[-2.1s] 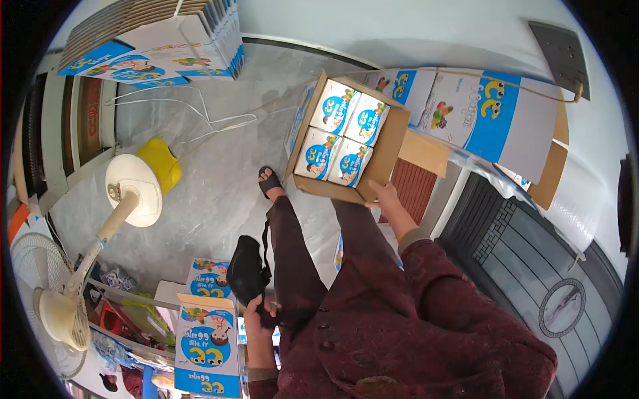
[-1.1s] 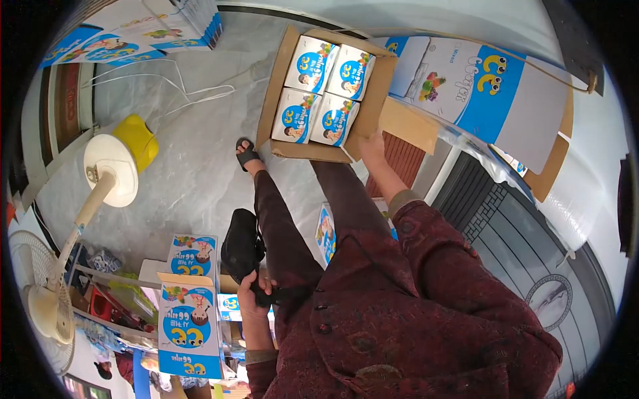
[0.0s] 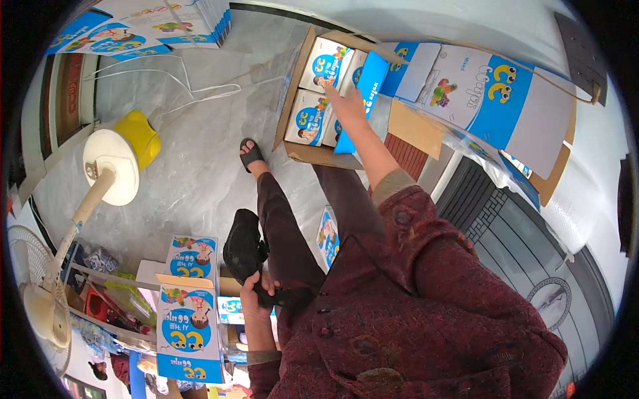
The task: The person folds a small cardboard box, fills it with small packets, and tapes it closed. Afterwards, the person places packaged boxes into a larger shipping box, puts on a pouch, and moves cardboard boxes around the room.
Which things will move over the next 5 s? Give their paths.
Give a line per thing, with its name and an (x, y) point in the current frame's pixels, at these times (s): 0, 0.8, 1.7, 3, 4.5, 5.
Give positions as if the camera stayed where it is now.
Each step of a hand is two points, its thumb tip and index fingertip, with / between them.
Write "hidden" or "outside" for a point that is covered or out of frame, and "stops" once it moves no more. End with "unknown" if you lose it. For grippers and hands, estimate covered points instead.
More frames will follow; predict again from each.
blue and white carton filled with packets: (334, 98) (330, 98) (342, 101) (342, 100) (350, 82) (350, 82)
black pouch with strap: (245, 247) (244, 251) (244, 248) (235, 238) stops
left hand: (255, 271)/(260, 281) (254, 275)/(259, 284) (255, 272)/(261, 283) (242, 266)/(247, 276) (240, 259)/(244, 267) (240, 266)/(245, 276)
right hand: (322, 90)/(347, 86) (282, 90)/(314, 64) (380, 114)/(405, 99) (313, 165)/(316, 161) (410, 83)/(417, 81) (396, 96)/(399, 100)

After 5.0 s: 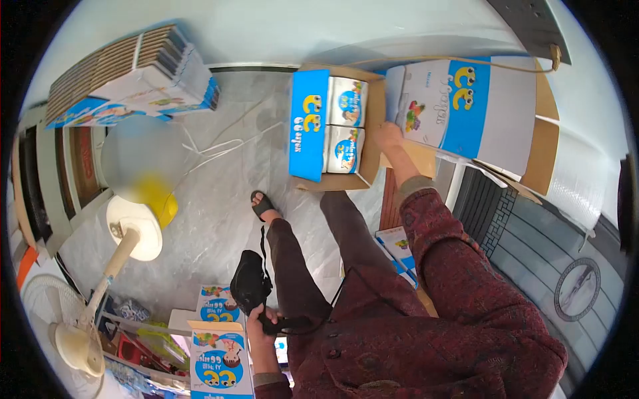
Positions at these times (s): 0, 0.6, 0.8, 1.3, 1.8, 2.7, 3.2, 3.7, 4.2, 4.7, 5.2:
black pouch with strap: (251, 282) (240, 340) (270, 368) (346, 376) (379, 370) (423, 310) (422, 298) (421, 305) (392, 322) (384, 326) (414, 311)
empty blue and white carton: hidden hidden hidden (383, 301) (383, 301) (383, 301) (383, 301) (362, 341) (311, 390) (302, 390) (310, 379)
left hand: (257, 306)/(262, 314) (258, 348)/(263, 349) (291, 369)/(298, 375) (351, 376)/(353, 372) (382, 369)/(380, 367) (428, 313)/(423, 314) (429, 302)/(424, 302) (429, 307)/(424, 307) (399, 326)/(393, 326) (387, 330)/(389, 332) (417, 316)/(420, 319)
right hand: (375, 129)/(380, 131) (389, 244)/(386, 241) (393, 229)/(387, 223) (406, 202)/(409, 196) (344, 303)/(343, 291) (393, 324)/(388, 319) (377, 306)/(362, 309) (353, 349)/(350, 345) (308, 393)/(306, 392) outside/(299, 398) (394, 318)/(385, 307)

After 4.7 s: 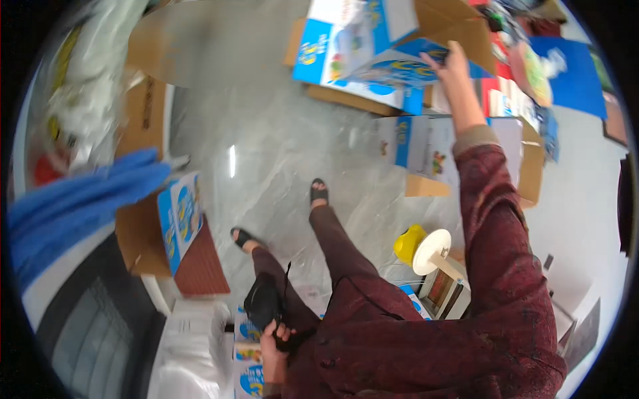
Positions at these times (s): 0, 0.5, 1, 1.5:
black pouch with strap: (263, 301) (225, 323) (212, 337) (216, 318)
empty blue and white carton: (419, 42) (384, 54) stops
empty blue and white carton: (160, 227) (160, 227) (159, 229) (261, 208)
left hand: (273, 319)/(276, 326) (236, 340)/(242, 350) (218, 353)/(223, 352) (222, 336)/(227, 336)
right hand: (450, 41)/(445, 38) (198, 242)/(211, 233) (182, 247)/(187, 245) (289, 242)/(285, 240)

